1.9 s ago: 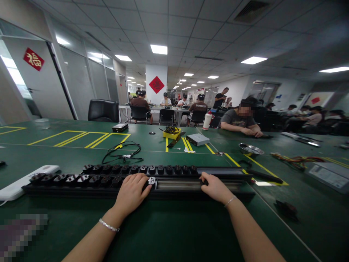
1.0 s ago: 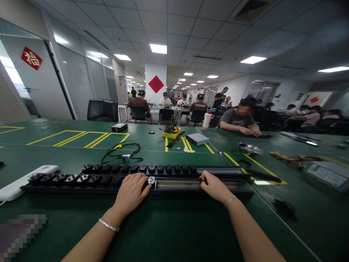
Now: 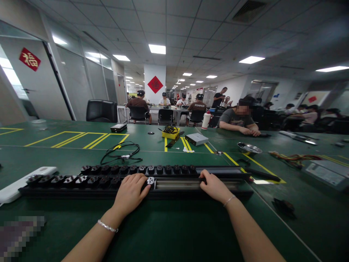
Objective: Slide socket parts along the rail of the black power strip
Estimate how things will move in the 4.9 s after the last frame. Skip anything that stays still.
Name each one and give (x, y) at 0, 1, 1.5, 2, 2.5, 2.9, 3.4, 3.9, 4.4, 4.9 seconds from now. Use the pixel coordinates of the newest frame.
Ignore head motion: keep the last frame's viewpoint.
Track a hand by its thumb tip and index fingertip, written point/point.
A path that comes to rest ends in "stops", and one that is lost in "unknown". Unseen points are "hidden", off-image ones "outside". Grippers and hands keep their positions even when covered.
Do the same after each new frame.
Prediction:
black socket module: (203, 180) (208, 181) (209, 183) stops
right hand: (204, 183)/(200, 179) (205, 182)/(207, 180) (205, 182)/(207, 180) (207, 183)/(208, 182) (207, 184)/(209, 183) (208, 184)/(210, 183) stops

